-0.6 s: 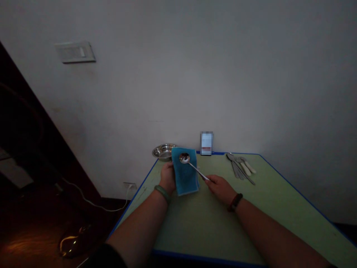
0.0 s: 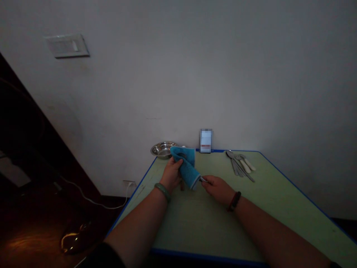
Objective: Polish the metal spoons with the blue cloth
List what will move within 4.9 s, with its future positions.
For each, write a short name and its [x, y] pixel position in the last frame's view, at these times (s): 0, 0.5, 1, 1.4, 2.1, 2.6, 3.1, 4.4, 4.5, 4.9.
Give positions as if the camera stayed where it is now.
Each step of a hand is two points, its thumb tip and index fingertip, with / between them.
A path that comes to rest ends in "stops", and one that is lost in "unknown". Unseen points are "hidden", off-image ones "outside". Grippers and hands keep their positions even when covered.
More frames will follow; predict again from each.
long-handled round metal spoon: [201, 179] [202, 179] [204, 173] [194, 165] [203, 177] [204, 177] [204, 174] [205, 177] [206, 176] [207, 174]
right hand: [202, 182]/[198, 184] [202, 181]/[199, 183] [206, 174]/[205, 178] [207, 173]/[204, 174] [203, 180]/[196, 175] [203, 179]/[197, 177] [204, 176]/[199, 174] [203, 178]/[199, 175] [204, 178]/[199, 175] [205, 176]/[201, 176]

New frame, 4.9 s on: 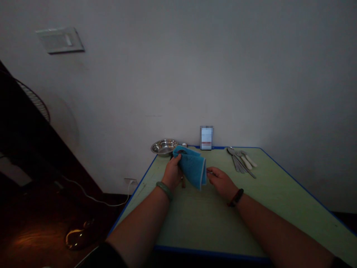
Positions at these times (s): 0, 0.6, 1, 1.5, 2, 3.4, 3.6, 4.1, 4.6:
blue cloth: [192, 166] [191, 168] [188, 171] [190, 171] [192, 175] hidden [190, 172] [187, 170] [186, 169]
long-handled round metal spoon: [209, 171] [195, 165] [194, 163] [194, 163] [194, 162] [194, 162] [193, 163] [192, 163] [196, 161]
left hand: [182, 155]/[184, 153] [182, 159]/[187, 155] [177, 156]/[182, 156] [180, 159]/[190, 158] [185, 166]/[195, 156] unknown
right hand: [207, 173]/[202, 173] [205, 173]/[205, 178] [205, 174]/[208, 182] [204, 174]/[207, 182] [203, 173]/[206, 183] [202, 174]/[206, 184] [202, 174]/[207, 184] [205, 172]/[210, 182] [211, 166]/[210, 168]

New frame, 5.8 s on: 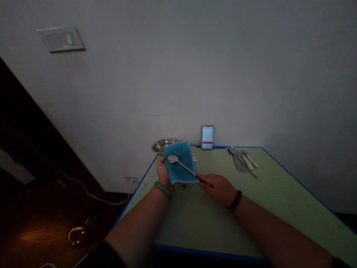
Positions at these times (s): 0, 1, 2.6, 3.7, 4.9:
blue cloth: [181, 162] [185, 165] [186, 172] [186, 173] [190, 167]
long-handled round metal spoon: [187, 169] [186, 170] [175, 158] [174, 157] [188, 165]
left hand: [169, 154]/[178, 150] [165, 153]/[184, 149] [165, 154]/[189, 151] [164, 154]/[189, 150] [180, 156]/[184, 150]
right hand: [200, 184]/[195, 175] [200, 182]/[194, 177] [199, 183]/[201, 183] [197, 183]/[201, 183] [199, 178]/[198, 181]

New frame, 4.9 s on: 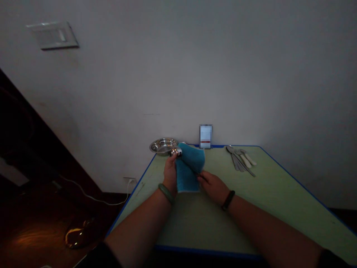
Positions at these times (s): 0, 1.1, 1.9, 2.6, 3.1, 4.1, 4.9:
blue cloth: [189, 167] [187, 161] [190, 163] [192, 156] [191, 157] [189, 163] [195, 160]
long-handled round metal spoon: [187, 165] [196, 162] [197, 161] [187, 149] [195, 158] [196, 162] [198, 160]
left hand: [179, 156]/[183, 150] [178, 156]/[186, 151] [176, 158]/[185, 155] [186, 156]/[185, 149] [188, 159]/[186, 149] [179, 159]/[184, 153] [188, 158]/[190, 151]
right hand: [198, 178]/[197, 181] [206, 172]/[204, 174] [206, 170]/[204, 174] [205, 171]/[203, 175] [207, 170]/[206, 175] stops

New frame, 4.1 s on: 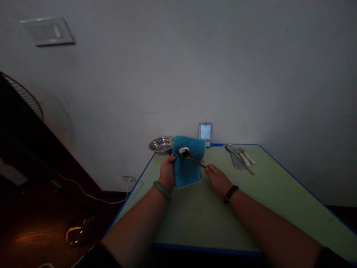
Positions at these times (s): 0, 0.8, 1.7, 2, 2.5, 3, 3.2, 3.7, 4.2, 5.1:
left hand: [178, 158]/[183, 151] [187, 156]/[189, 149] [187, 157]/[188, 149] [185, 154]/[188, 149] [185, 155]/[188, 149] [185, 154]/[187, 150] [184, 153]/[187, 150] [188, 156]/[188, 151] [184, 153]/[187, 150] [184, 153]/[187, 150]

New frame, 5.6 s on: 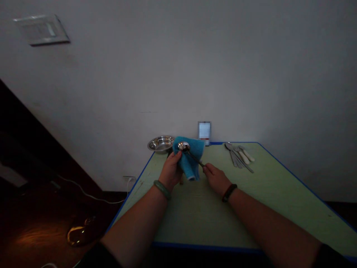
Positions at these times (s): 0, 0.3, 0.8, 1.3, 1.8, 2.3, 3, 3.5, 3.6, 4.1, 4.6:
long-handled round metal spoon: [194, 156] [193, 155] [193, 155] [192, 157] [193, 154] [191, 157] [192, 159] [191, 160] [191, 160] [192, 158] [181, 148]
left hand: [183, 152]/[184, 148] [183, 152]/[184, 148] [181, 150]/[183, 147] [178, 150]/[182, 147] [176, 150]/[185, 150] [176, 150]/[184, 151] [181, 155]/[185, 149] [178, 157]/[185, 151] [176, 156]/[183, 151] [181, 159]/[181, 150] [182, 152]/[181, 146]
right hand: [204, 168]/[204, 174] [205, 167]/[204, 168] [204, 169]/[202, 164] [202, 170]/[200, 164] [204, 167]/[200, 160] [204, 168]/[201, 171] stops

